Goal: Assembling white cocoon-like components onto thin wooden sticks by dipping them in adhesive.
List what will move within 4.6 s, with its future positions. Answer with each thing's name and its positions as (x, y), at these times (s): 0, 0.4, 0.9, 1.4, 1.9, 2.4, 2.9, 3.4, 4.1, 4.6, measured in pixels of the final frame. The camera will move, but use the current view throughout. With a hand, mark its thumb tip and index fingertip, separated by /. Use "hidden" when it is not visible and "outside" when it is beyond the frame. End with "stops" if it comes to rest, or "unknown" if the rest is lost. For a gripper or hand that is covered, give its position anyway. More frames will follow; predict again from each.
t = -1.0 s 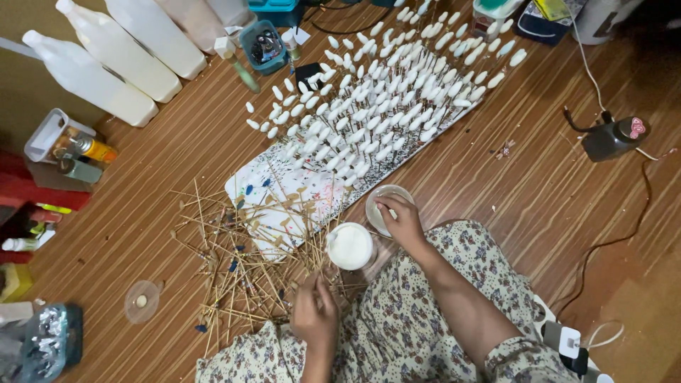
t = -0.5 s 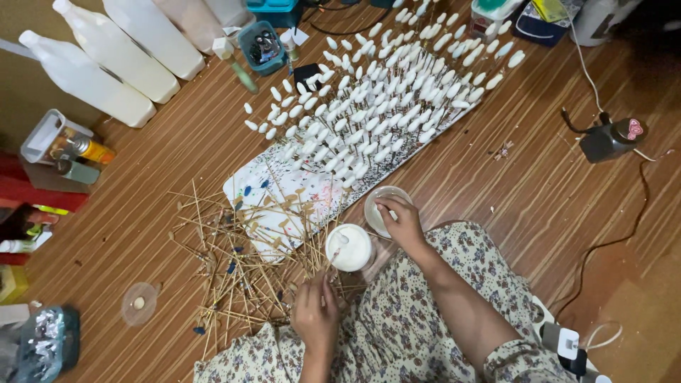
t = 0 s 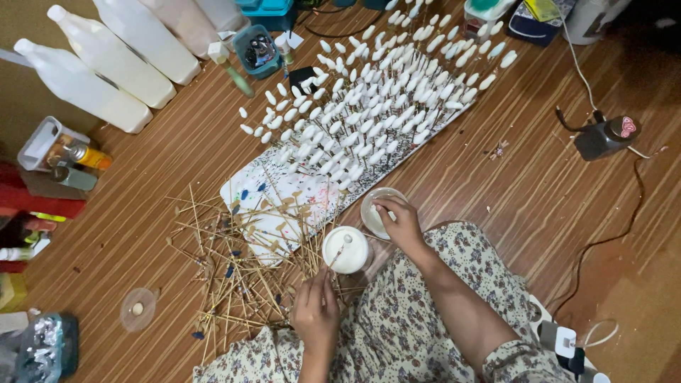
thin wooden stick with an oval tip: (337, 254) (348, 258) hidden hidden hidden hidden (378, 219) (363, 232) (360, 226) (356, 231)
left hand: (323, 279)/(321, 272) (328, 272)/(332, 275) (343, 220)/(332, 227) (375, 207)/(378, 215) (376, 216)/(380, 222) (375, 224)/(378, 229) (366, 230)/(369, 230) (372, 257)/(352, 244) (349, 248)/(347, 246) (353, 247)/(349, 243)
right hand: (378, 209)/(373, 201) (384, 204)/(381, 196) (398, 191)/(394, 186) (406, 189)/(403, 182) (404, 190)/(403, 184) (406, 193)/(404, 187) stops

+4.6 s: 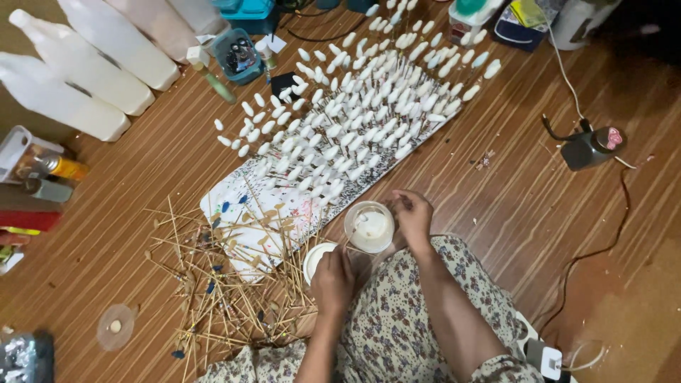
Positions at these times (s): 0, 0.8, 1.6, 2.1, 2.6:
thin wooden stick with an oval tip: (347, 236) (283, 232) (290, 211) (298, 207) (299, 203)
left hand: (343, 251)/(340, 248) (287, 230)/(287, 224) (294, 209)/(296, 203) (299, 208)/(302, 205) (301, 205)/(303, 206)
right hand: (397, 201)/(396, 192) (361, 232)/(356, 226) (307, 242)/(304, 227) stops

